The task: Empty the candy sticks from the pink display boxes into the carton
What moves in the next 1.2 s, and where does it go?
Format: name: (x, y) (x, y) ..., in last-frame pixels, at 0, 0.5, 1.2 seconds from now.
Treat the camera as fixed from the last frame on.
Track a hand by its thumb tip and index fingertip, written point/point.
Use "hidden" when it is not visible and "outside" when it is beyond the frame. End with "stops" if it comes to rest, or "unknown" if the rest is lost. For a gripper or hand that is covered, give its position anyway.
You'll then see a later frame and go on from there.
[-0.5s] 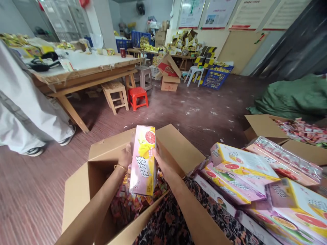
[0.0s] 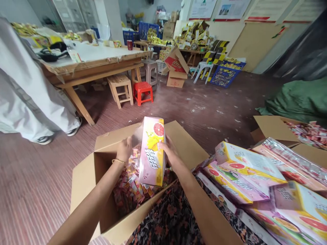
left hand: (131, 140)/(134, 146) (145, 141)/(145, 147) (135, 147)/(141, 149)
right hand: (158, 146)/(160, 136) (163, 148)/(168, 138) (155, 153)/(159, 132)

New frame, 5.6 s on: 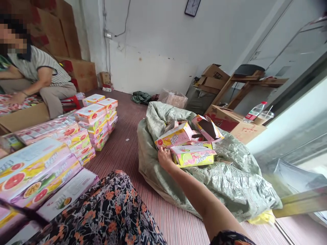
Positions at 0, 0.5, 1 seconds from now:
pink and yellow grapefruit display box: (175, 136) (169, 131) (169, 131)
large pale green woven sack: (209, 174) (205, 170) (202, 174)
right hand: (160, 156)/(159, 153) (154, 154)/(152, 156) (144, 173)/(145, 173)

